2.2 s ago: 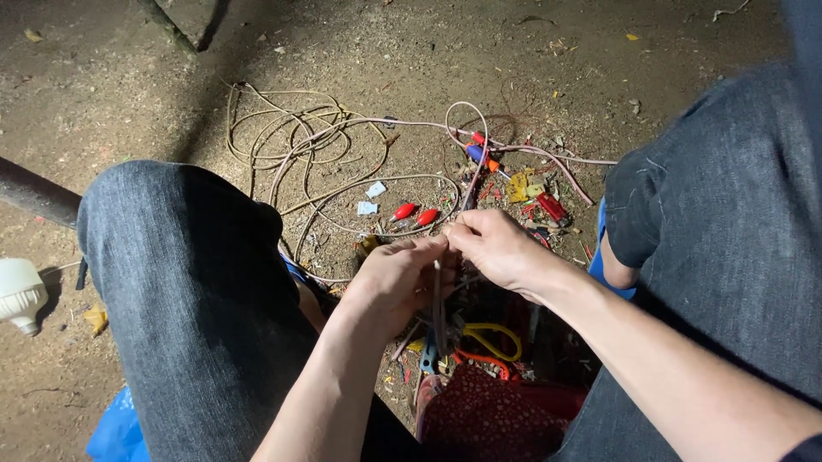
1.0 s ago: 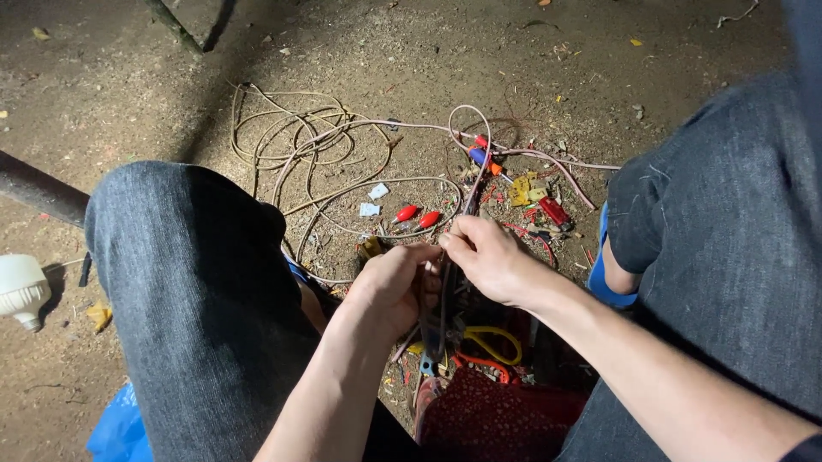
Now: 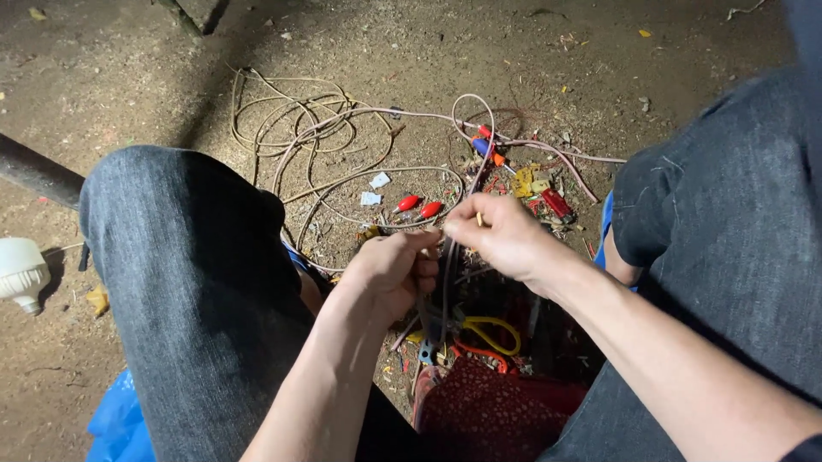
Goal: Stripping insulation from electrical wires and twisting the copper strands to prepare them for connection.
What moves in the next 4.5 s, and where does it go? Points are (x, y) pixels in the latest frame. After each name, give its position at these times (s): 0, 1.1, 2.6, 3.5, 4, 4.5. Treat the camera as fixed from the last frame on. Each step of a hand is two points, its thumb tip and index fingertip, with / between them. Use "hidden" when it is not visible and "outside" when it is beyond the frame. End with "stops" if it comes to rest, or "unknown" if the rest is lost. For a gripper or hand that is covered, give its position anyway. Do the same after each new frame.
grey-pink two-core electrical wire: (421, 293) (439, 265) (442, 271) (447, 269) (451, 272) (448, 276)
left hand: (437, 228)/(432, 245) (424, 205)/(430, 201) (447, 212)/(447, 210) (446, 210)/(448, 209) (446, 208)/(448, 207) (446, 216)/(448, 222)
right hand: (449, 228)/(447, 227) (481, 182)/(475, 180) (466, 187)/(465, 201) (459, 184)/(467, 194) (456, 187)/(464, 199) (457, 195)/(468, 206)

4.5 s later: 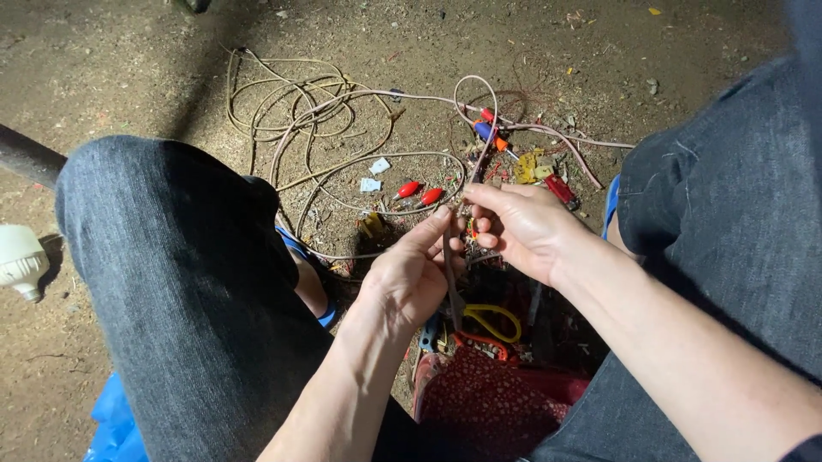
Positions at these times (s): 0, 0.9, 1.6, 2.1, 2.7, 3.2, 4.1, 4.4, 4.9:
left hand: (447, 209)/(450, 215) (447, 222)/(450, 224) (450, 225)/(453, 228) (454, 229)/(457, 234) (452, 224)/(455, 229) (453, 225)/(453, 228) (452, 229)/(453, 232) (452, 226)/(454, 232) (446, 216)/(455, 227)
right hand: (459, 187)/(470, 198) (471, 202)/(475, 208) (469, 210)/(475, 213) (467, 212)/(477, 217) (467, 208)/(476, 214) (467, 202)/(475, 212) (463, 211)/(474, 217) (463, 210)/(474, 216) (462, 202)/(470, 207)

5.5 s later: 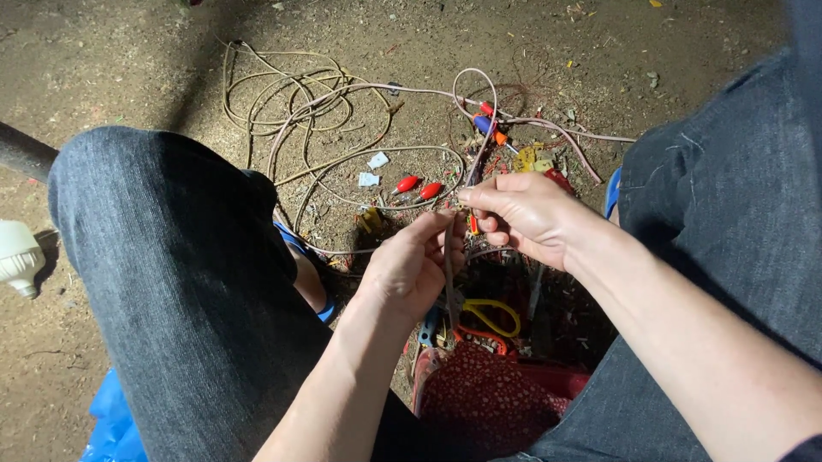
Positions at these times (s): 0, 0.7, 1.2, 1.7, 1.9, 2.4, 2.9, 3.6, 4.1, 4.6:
left hand: (446, 210)/(455, 219) (448, 212)/(453, 213) (450, 211)/(456, 218) (451, 215)/(456, 221) (451, 216)/(454, 221) (436, 205)/(439, 209) stops
right hand: (464, 196)/(470, 202) (464, 201)/(469, 206) (467, 196)/(470, 204) (467, 199)/(467, 205) (464, 201)/(467, 208) (493, 196)/(470, 185) (490, 177)/(468, 170) (484, 189)/(460, 180) (468, 193)/(464, 185) (448, 197)/(450, 190)

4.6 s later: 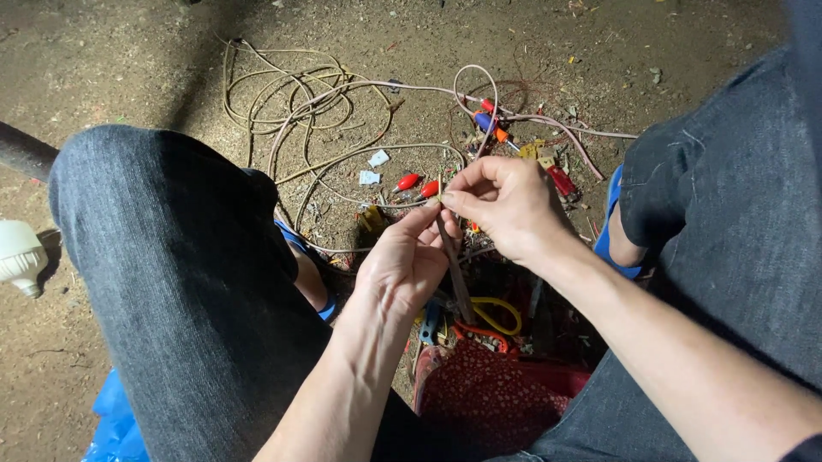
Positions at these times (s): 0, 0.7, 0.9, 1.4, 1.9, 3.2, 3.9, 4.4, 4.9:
grey-pink two-core electrical wire: (451, 257) (449, 263) (449, 263) (450, 260) (447, 259) (441, 270) (446, 276) (449, 278) (454, 278)
left hand: (436, 204)/(438, 205) (436, 211)/(436, 209) (438, 211)/(436, 209) (437, 204)/(435, 203) (438, 200)/(436, 199) (436, 210)/(430, 217) (445, 222)/(441, 225) (445, 222)/(444, 224) (453, 226)/(452, 226)
right hand: (449, 197)/(451, 190) (449, 202)/(450, 199) (450, 203)/(453, 201) (444, 201)/(449, 190) (450, 200)/(455, 187) (445, 202)/(451, 205) (447, 208)/(457, 232) (448, 206)/(457, 235) (454, 197)/(462, 243)

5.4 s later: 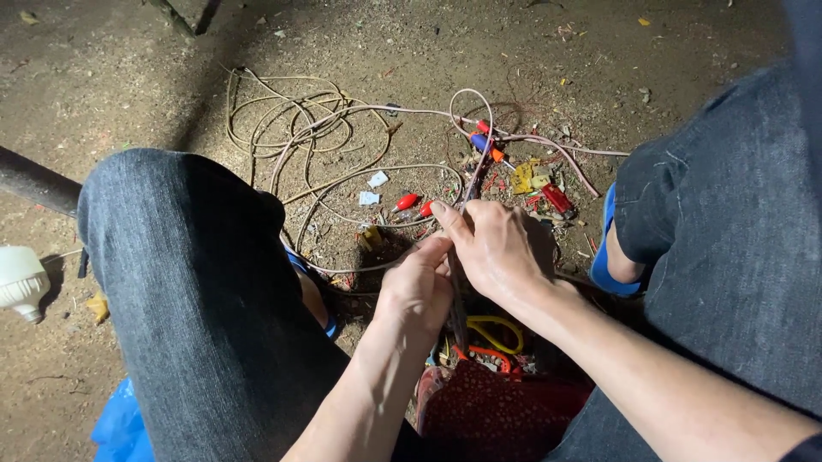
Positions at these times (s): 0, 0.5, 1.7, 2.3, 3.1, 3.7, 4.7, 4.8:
right hand: (442, 202)/(463, 244) (449, 218)/(463, 222) (456, 203)/(467, 225) (457, 221)/(457, 228) (458, 226)/(453, 229) (456, 221)/(458, 223) (455, 227)/(452, 226) (455, 228)/(451, 229)

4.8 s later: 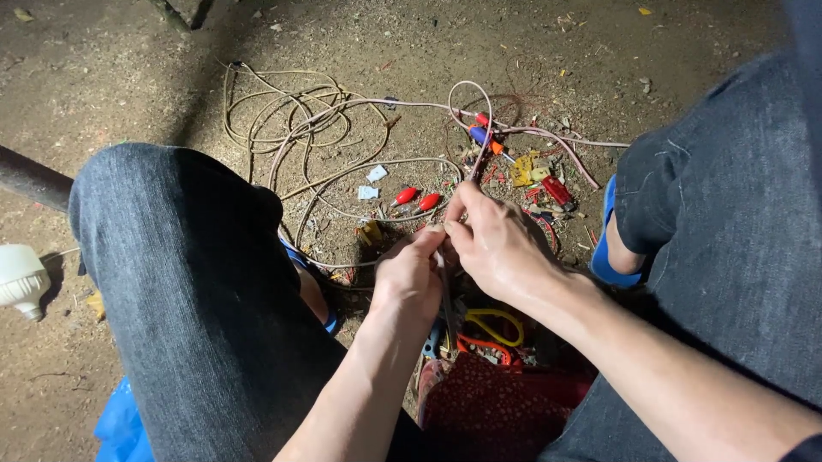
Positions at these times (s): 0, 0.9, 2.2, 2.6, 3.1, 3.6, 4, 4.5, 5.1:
right hand: (453, 222)/(450, 223) (459, 225)/(454, 226) (472, 225)/(459, 229) (466, 229)/(457, 232) (456, 244)/(458, 265) (449, 213)/(461, 228) (445, 211)/(452, 225) (443, 210)/(451, 225) (443, 217)/(451, 228)

